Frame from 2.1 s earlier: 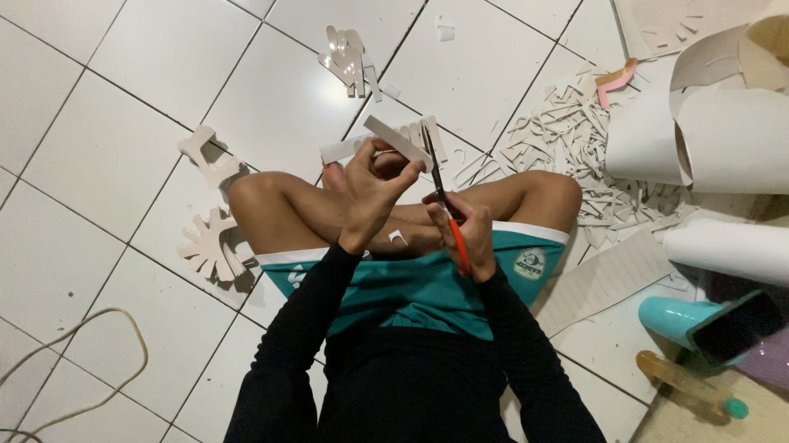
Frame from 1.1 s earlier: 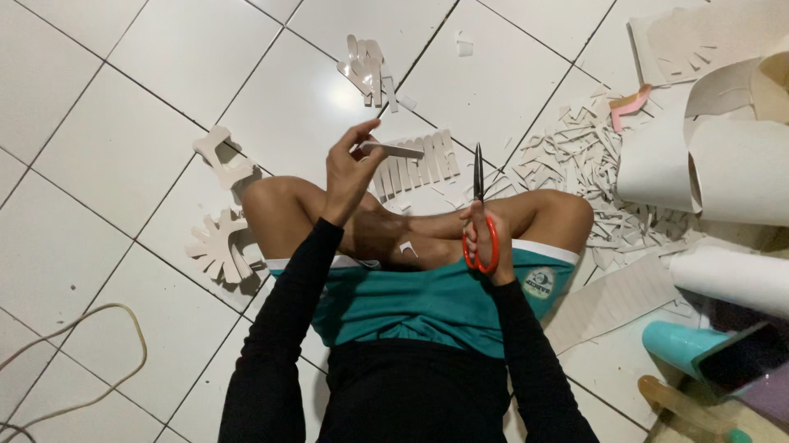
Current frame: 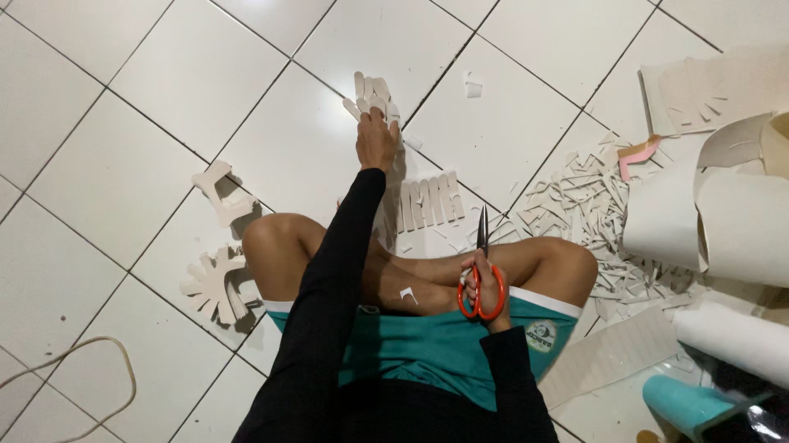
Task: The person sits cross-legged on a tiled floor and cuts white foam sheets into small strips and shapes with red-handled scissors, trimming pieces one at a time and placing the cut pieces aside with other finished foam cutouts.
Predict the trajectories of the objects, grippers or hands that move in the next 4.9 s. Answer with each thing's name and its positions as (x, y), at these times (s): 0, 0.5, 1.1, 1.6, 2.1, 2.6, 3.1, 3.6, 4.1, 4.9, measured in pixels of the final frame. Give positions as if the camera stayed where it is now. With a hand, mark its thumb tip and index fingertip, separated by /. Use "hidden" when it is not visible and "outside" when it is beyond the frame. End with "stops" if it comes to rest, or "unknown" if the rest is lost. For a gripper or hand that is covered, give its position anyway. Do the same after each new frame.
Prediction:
red-handled scissors: (482, 267) (480, 260) (477, 259) (476, 257) (474, 257) (477, 260) (481, 267) (487, 274) (450, 313) (445, 315)
comb-shaped white foam sheet: (424, 203) (424, 203) (424, 203) (424, 203) (424, 203) (424, 203) (424, 203) (447, 196) (468, 224) (482, 247)
rounded white foam strip: hidden hidden hidden hidden (392, 121) (432, 118) stops
left hand: (397, 119)/(382, 112) (378, 99)/(370, 105) (383, 119)/(367, 95) (403, 104)/(394, 92) (394, 108)/(383, 118) (378, 154)/(372, 150) (403, 188)/(397, 169) (404, 210)/(400, 199) (402, 236)/(404, 224) (410, 249)/(410, 234)
right hand: (481, 252)/(465, 267) (477, 245)/(463, 262) (474, 246)/(460, 262) (473, 243)/(460, 259) (470, 246)/(457, 261) (474, 248)/(461, 263) (480, 256)/(463, 271) (486, 264)/(468, 276) (438, 317)/(436, 304) (430, 316)/(436, 286)

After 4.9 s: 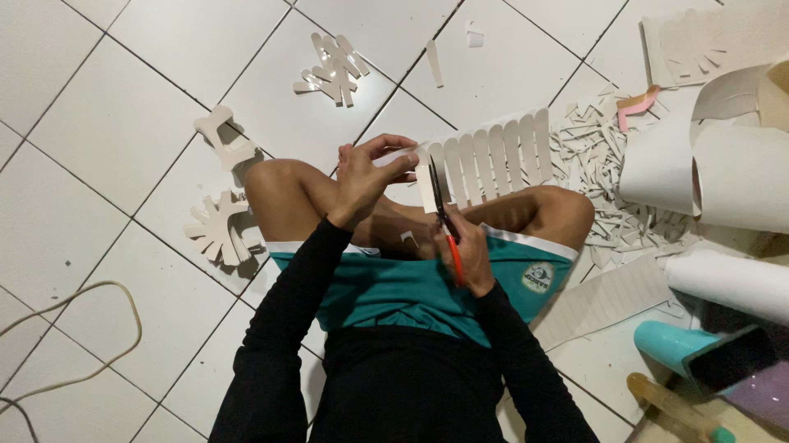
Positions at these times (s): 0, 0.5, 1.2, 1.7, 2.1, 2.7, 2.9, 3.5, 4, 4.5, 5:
red-handled scissors: (446, 226) (450, 221) (456, 215) (462, 209) (450, 199) (450, 208) (449, 210) (448, 208) (450, 207) (456, 201) (452, 195)
rounded white foam strip: hidden hidden (432, 211) (430, 192) (415, 184) (400, 169) (398, 156) (410, 126) (414, 124) (370, 145) (340, 123)
left hand: (413, 157)/(413, 147) (424, 166)/(424, 157) (429, 179)/(431, 168) (404, 153)/(399, 129) (434, 164)/(429, 156) (429, 168)/(408, 145) (427, 164)/(406, 142) (423, 148)/(417, 133) (419, 145)/(416, 127) (360, 144)/(356, 126) (334, 111)/(332, 102)
right hand: (432, 226)/(437, 201) (433, 214)/(433, 200) (438, 215)/(442, 193) (447, 199)/(443, 193) (434, 192)/(435, 185) (430, 199)/(429, 195) (431, 202)/(430, 200) (430, 205)/(435, 206) (432, 204)/(436, 207) (458, 183)/(440, 201) (450, 180)/(435, 195)

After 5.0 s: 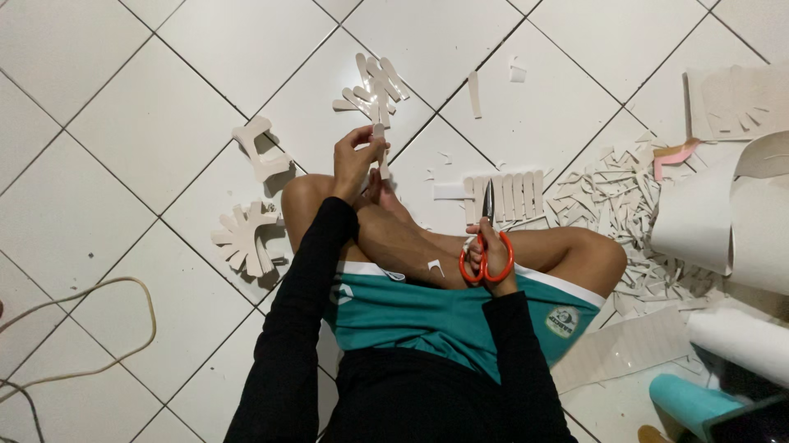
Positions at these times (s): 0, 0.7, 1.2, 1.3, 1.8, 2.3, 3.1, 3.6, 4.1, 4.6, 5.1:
red-handled scissors: (487, 234) (486, 238) (486, 237) (486, 237) (484, 237) (481, 230) (482, 230) (488, 235) (493, 236) (495, 236) (483, 254)
comb-shaped white foam sheet: (505, 197) (505, 197) (505, 197) (505, 197) (505, 197) (505, 197) (505, 197) (505, 197) (505, 197) (505, 197) (484, 168)
rounded white foam strip: (381, 150) (385, 160) (377, 151) (376, 151) (361, 130) (357, 114) stops
left hand: (380, 141)/(378, 131) (378, 152)/(372, 143) (371, 145)/(363, 135) (371, 145)/(367, 139) (354, 120)/(345, 112) (345, 102)/(330, 87) (406, 173)/(403, 165) (447, 176)/(465, 157) (460, 205)/(466, 188) (483, 186)/(479, 175) (440, 176)/(436, 169)
right hand: (487, 220)/(470, 231) (484, 224)/(468, 234) (483, 225)/(469, 234) (484, 225)/(468, 234) (483, 223)/(468, 233) (480, 215)/(465, 226) (479, 217)/(465, 228) (482, 223)/(470, 233) (488, 223)/(474, 232) (492, 224)/(477, 232) (475, 257)/(462, 247)

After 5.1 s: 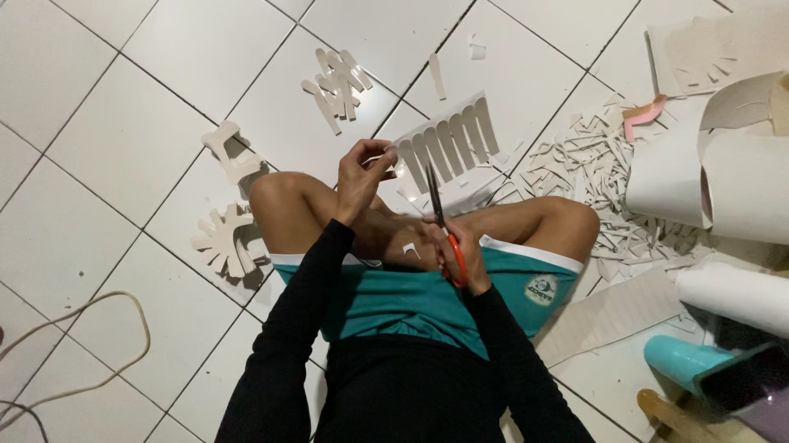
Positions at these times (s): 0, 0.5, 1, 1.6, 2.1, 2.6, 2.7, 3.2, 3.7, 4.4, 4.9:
red-handled scissors: (444, 226) (446, 230) (457, 231) (460, 234) (459, 231) (460, 223) (460, 223) (461, 225) (452, 227) (445, 227) (454, 214)
comb-shaped white foam sheet: (446, 145) (481, 167) (496, 169) (501, 174) (493, 171) (476, 159) stops
rounded white foam strip: hidden hidden hidden hidden hidden (435, 218) (436, 221) (421, 203) (404, 181) (413, 144) (354, 164)
left hand: (392, 154)/(390, 148) (422, 169)/(421, 164) (437, 178)/(436, 173) (439, 181)/(438, 174) (438, 178)/(437, 170) (440, 187)/(438, 176) (443, 190)/(441, 177) (437, 199)/(433, 164) (431, 188)/(418, 160) (415, 173)/(410, 152) (345, 163)/(337, 138)
right hand: (434, 229)/(425, 223) (431, 228)/(438, 208) (437, 225)/(438, 212) (437, 226)/(436, 215) (447, 227)/(442, 222) (440, 221)/(446, 205) (441, 221)/(447, 205) (443, 219)/(445, 207) (435, 221)/(431, 213) (425, 226)/(431, 226) (456, 202)/(438, 217)

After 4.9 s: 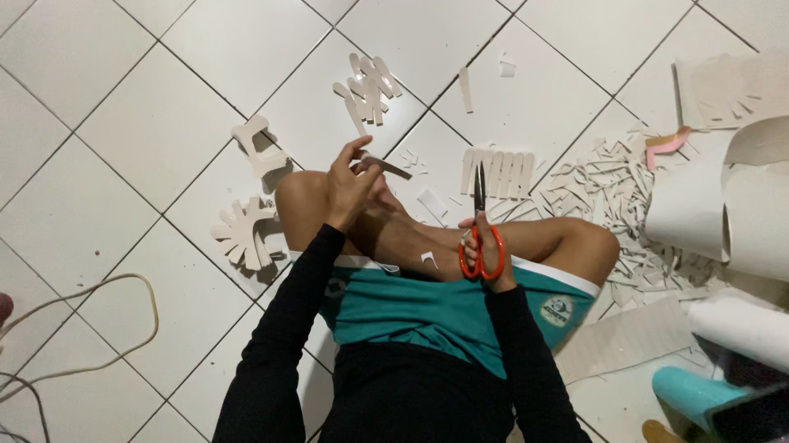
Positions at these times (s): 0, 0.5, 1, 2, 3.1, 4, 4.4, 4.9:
red-handled scissors: (480, 225) (477, 216) (480, 217) (487, 217) (482, 245) (496, 244) (499, 245) (494, 237)
comb-shaped white foam sheet: (498, 174) (498, 174) (498, 174) (498, 174) (520, 192) (465, 152) stops
rounded white foam strip: (386, 167) (356, 107) (387, 68) (452, 91) stops
rounded white foam strip: hidden hidden hidden hidden hidden (471, 234) (459, 219) (453, 206)
left hand: (378, 166)/(372, 140) (343, 88)/(332, 66) (388, 32)/(378, 4) (447, 156)/(446, 143) (475, 188)/(472, 177) (481, 208)/(477, 195) (469, 191)/(475, 177) (476, 207)/(475, 187)
right hand: (483, 213)/(462, 227) (479, 203)/(458, 216) (480, 202)/(461, 215) (496, 202)/(467, 214) (467, 239)/(471, 228) (478, 237)/(481, 227) (487, 239)/(477, 232) (480, 230)/(474, 220)

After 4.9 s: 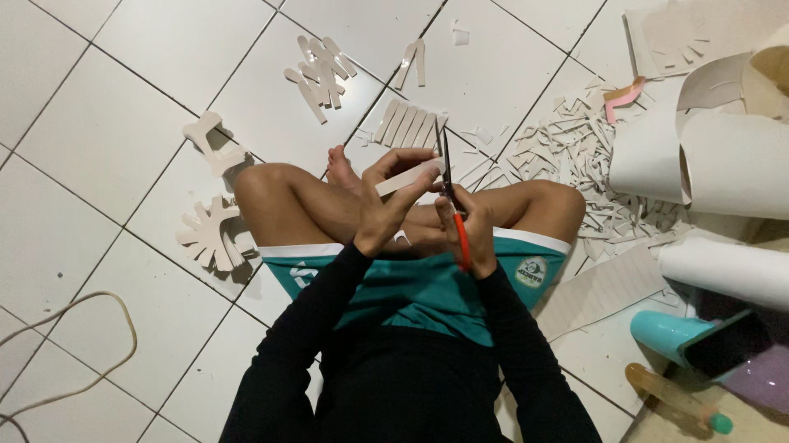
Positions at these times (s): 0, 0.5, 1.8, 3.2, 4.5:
red-handled scissors: (452, 203) (447, 209) (461, 179) (461, 177) (440, 215)
comb-shaped white foam sheet: (408, 126) (408, 126) (408, 126) (408, 126) (467, 166)
rounded white foam strip: (409, 177) (401, 139) (414, 56) (406, 47) (400, 70)
left hand: (430, 175)/(428, 155) (417, 159)/(402, 144) (402, 40)/(381, 8) (412, 66)/(399, 44) (418, 163)/(416, 156)
right hand: (437, 198)/(433, 189) (428, 203)/(432, 205) (459, 167)/(445, 186) (457, 164)/(443, 182) (422, 211)/(423, 202)

